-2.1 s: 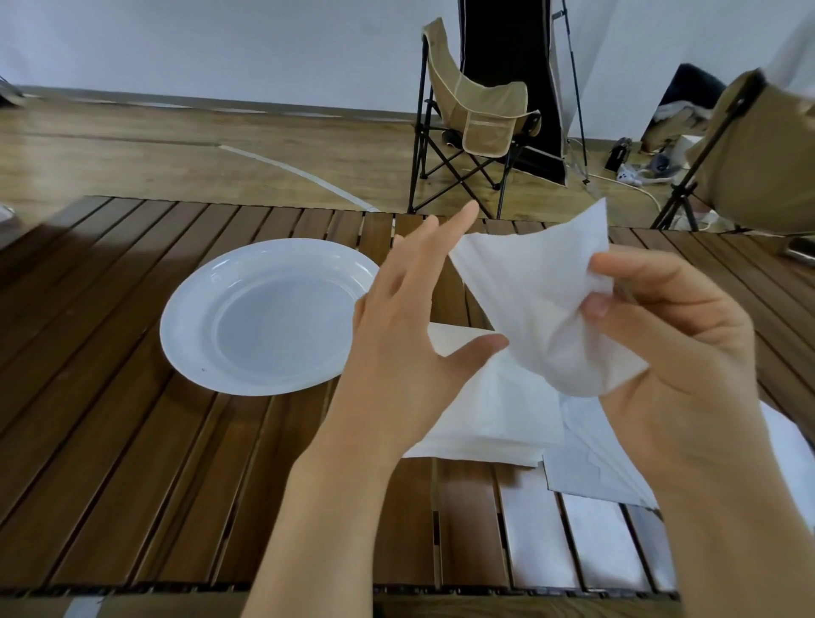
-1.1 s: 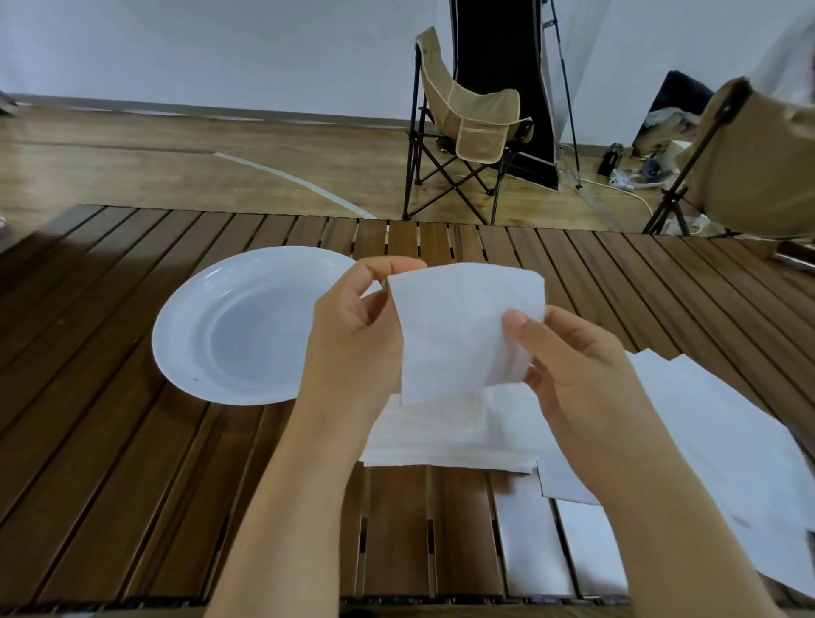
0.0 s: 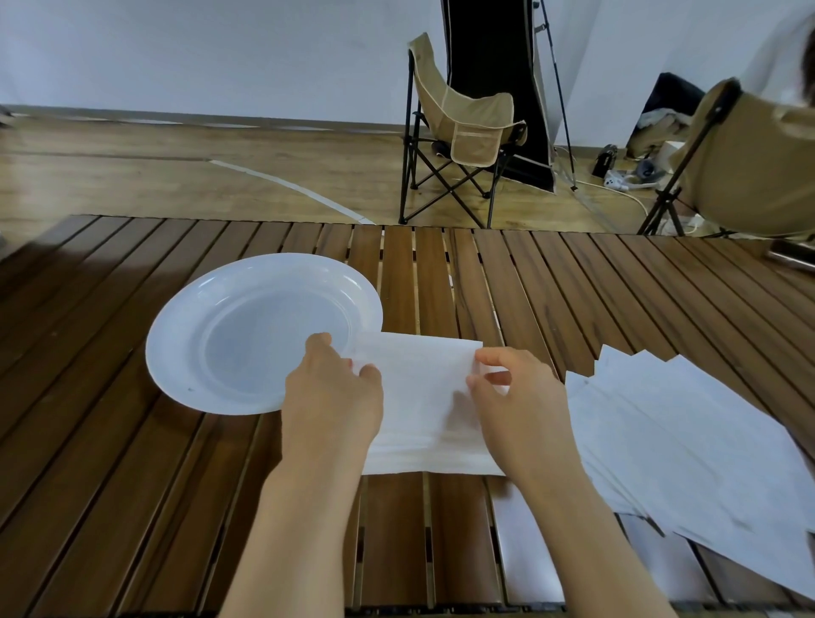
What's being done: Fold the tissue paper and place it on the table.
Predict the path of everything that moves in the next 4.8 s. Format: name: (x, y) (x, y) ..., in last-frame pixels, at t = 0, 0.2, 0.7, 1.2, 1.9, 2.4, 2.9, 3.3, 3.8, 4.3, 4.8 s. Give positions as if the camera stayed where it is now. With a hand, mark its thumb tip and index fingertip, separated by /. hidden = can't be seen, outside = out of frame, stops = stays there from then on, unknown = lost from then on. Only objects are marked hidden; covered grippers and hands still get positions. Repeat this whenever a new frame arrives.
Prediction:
white tissue sheet: (688, 442) (688, 442) (688, 442) (688, 442) (679, 447) (565, 369) (461, 425) (505, 404) (523, 390) (511, 345) (491, 340)
left hand: (363, 359)/(346, 340) (354, 362)/(363, 365) (352, 366)/(341, 362) (379, 349)/(379, 324) (374, 352)/(376, 331) (386, 354)/(387, 332) (401, 340)/(397, 333) (415, 355)/(420, 346) (427, 358)/(434, 347) (456, 321)/(450, 289) (435, 309)/(441, 279)
right hand: (476, 362)/(477, 342) (479, 363)/(478, 332) (522, 370)/(511, 338) (576, 445)/(566, 432) (589, 419)/(572, 403) (587, 334)/(590, 293) (480, 353)/(453, 355) (546, 377)/(569, 371) (565, 351)/(574, 327) (550, 343)/(570, 276) (539, 330)/(554, 291)

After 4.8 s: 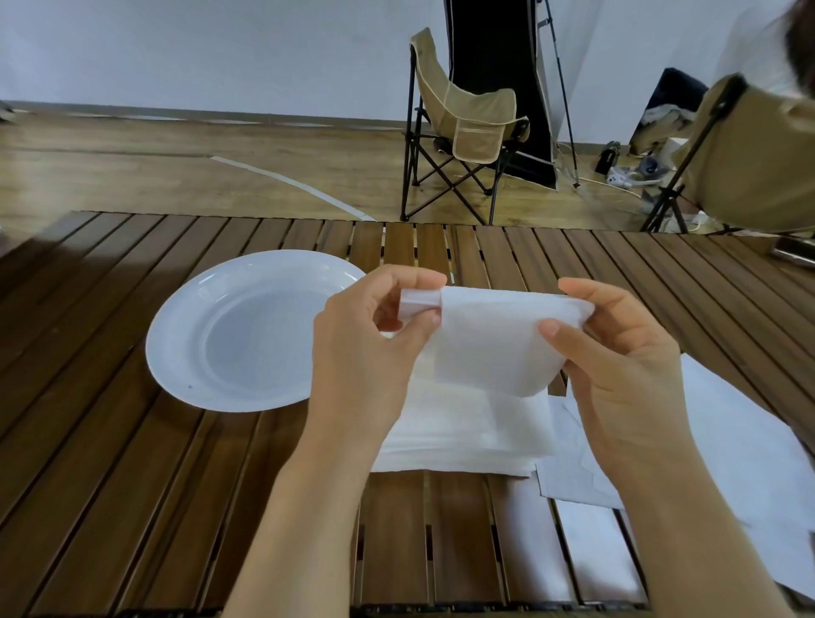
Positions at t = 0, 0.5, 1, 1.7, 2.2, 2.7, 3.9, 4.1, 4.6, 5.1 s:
white tissue sheet: (494, 338) (483, 338) (480, 309) (477, 353) (434, 387) (419, 385) stops
left hand: (437, 306)/(442, 275) (428, 299)/(431, 288) (357, 261)/(361, 266) (385, 323)/(384, 320) (354, 345)/(355, 340) (349, 349)/(355, 341) (355, 332)/(340, 324) (358, 336)/(344, 336) (365, 342)/(357, 349) (368, 347)/(356, 352)
right hand: (541, 328)/(557, 288) (556, 320)/(557, 314) (612, 298)/(612, 301) (555, 305)/(545, 310) (484, 361)/(493, 321) (463, 352)/(482, 332) (482, 345)/(486, 345) (482, 346)/(488, 346) (482, 353)/(483, 356) (472, 358)/(483, 360)

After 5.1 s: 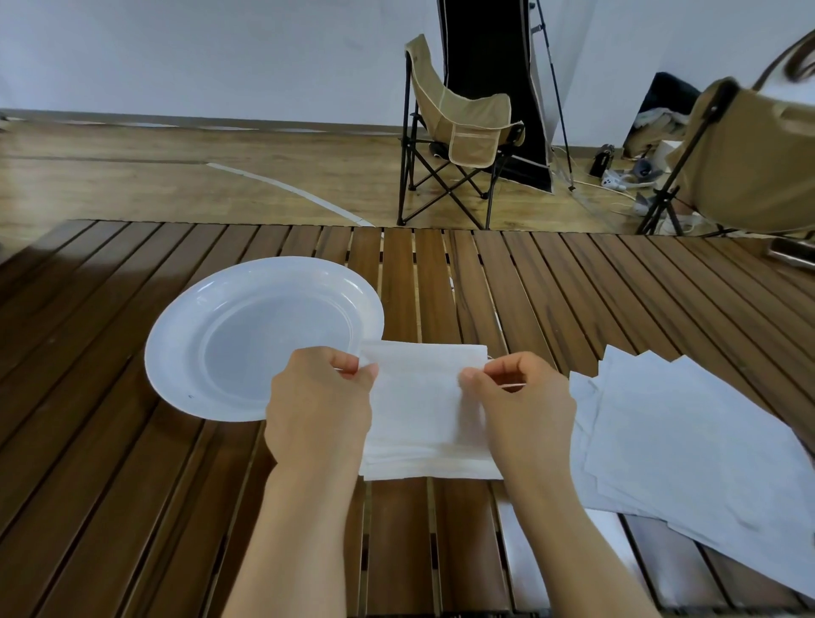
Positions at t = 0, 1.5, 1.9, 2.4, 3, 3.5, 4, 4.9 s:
white tissue sheet: (681, 449) (678, 439) (677, 445) (672, 445) (678, 450) (594, 424) (518, 380) (486, 369)
left hand: (370, 354)/(358, 359) (382, 359)/(390, 349) (381, 360)/(391, 349) (385, 360)/(394, 349) (384, 360)/(393, 348) (410, 346)/(421, 337) (501, 352)/(495, 343) (443, 318)/(444, 304)
right hand: (474, 363)/(485, 366) (601, 414)/(587, 396) (572, 415)/(572, 403) (574, 429)/(569, 389) (587, 410)/(578, 412) (602, 362)/(589, 357) (535, 324)/(530, 325) (530, 346)/(515, 321)

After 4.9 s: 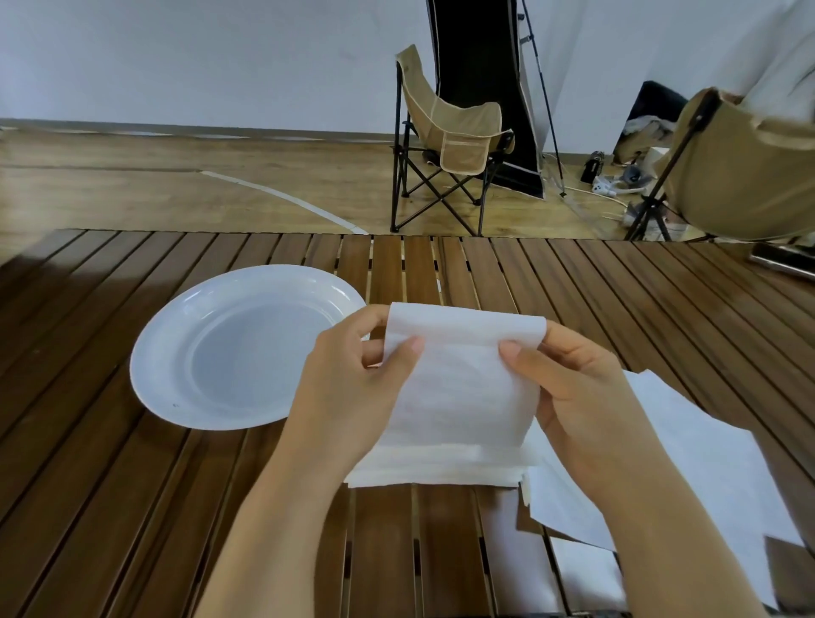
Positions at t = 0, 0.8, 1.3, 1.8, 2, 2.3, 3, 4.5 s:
white tissue sheet: (461, 376) (426, 395) (401, 396) (408, 400) stops
white tissue sheet: hidden (630, 440) (630, 440) (630, 440) (630, 440) (633, 441) (561, 396) (462, 356)
left hand: (420, 326)/(423, 312) (370, 348)/(364, 325) (347, 346)/(350, 343) (337, 364)/(351, 351) (336, 359)/(353, 348) (344, 361)/(360, 351) (335, 375)/(343, 357) (419, 296)/(428, 332)
right hand: (507, 352)/(493, 328) (489, 353)/(479, 338) (452, 368)/(454, 366) (491, 378)/(479, 373) (550, 412)/(546, 399) (559, 426)/(559, 426) (591, 367)/(585, 375) (556, 326)/(541, 313)

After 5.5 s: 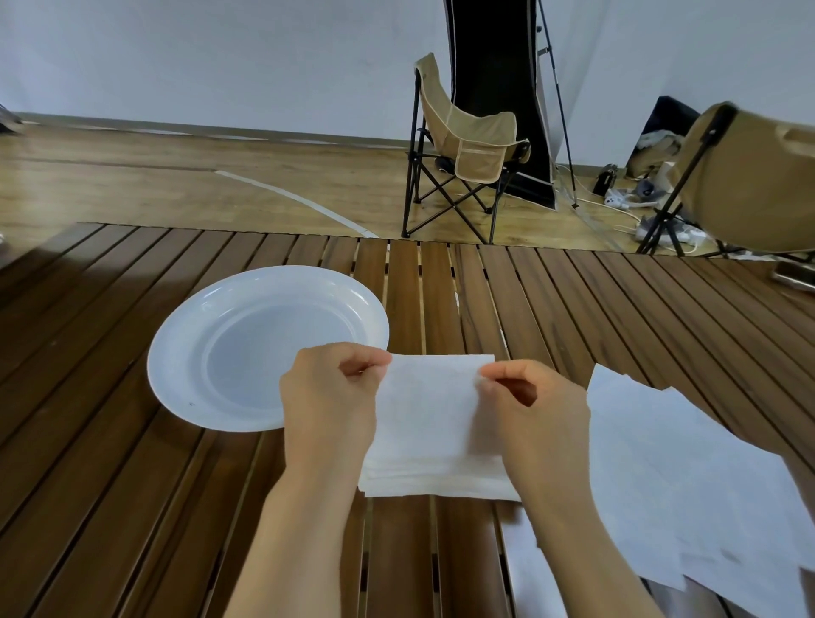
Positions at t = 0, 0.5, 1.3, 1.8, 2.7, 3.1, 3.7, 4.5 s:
white tissue sheet: (430, 406) (433, 414) (434, 453) (434, 453) (434, 453) (434, 453) (434, 453) hidden
white tissue sheet: (643, 465) (643, 465) (674, 472) (603, 449) (466, 408) (476, 390) (483, 375) (434, 402)
left hand: (379, 357)/(390, 353) (389, 380)/(392, 350) (381, 379)/(395, 369) (378, 373)/(391, 360) (422, 348)/(420, 319) (443, 341)/(447, 325) (438, 301)/(435, 316) (390, 381)/(364, 348)
right hand: (490, 374)/(485, 365) (480, 389)/(472, 384) (583, 456)/(583, 452) (606, 383)/(607, 378) (505, 377)/(511, 356) (514, 375)/(520, 344) (539, 344)/(536, 341) (480, 389)/(473, 383)

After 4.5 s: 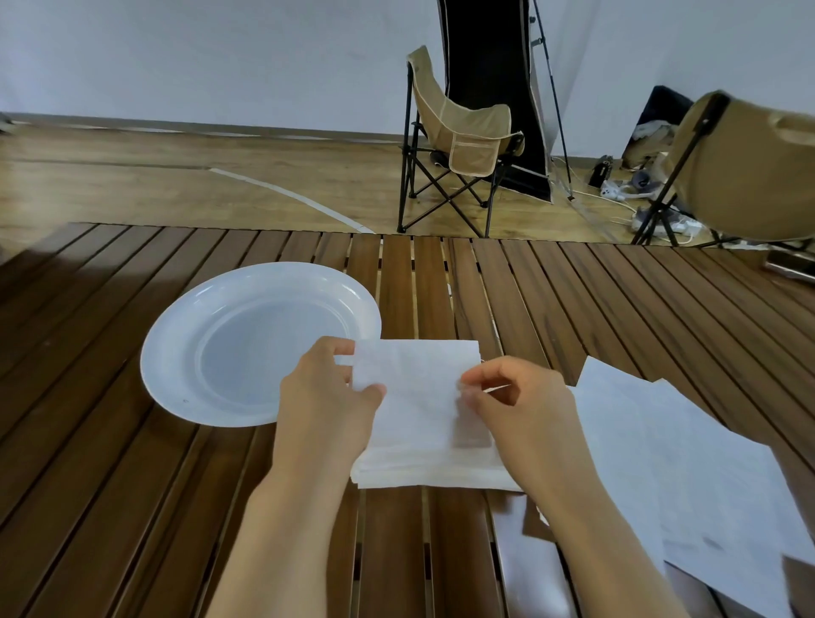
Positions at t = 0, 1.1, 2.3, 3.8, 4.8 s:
white tissue sheet: (418, 392) (434, 403) stops
white tissue sheet: (630, 452) (630, 452) (566, 354) (474, 336) (452, 356)
left hand: (381, 374)/(355, 342) (369, 360)/(371, 329) (440, 343)/(440, 327) (436, 310)/(424, 313) (389, 285)/(402, 312)
right hand: (469, 381)/(463, 375) (582, 426)/(573, 406) (579, 350)/(588, 346) (529, 345)/(538, 309) (516, 330)/(499, 334)

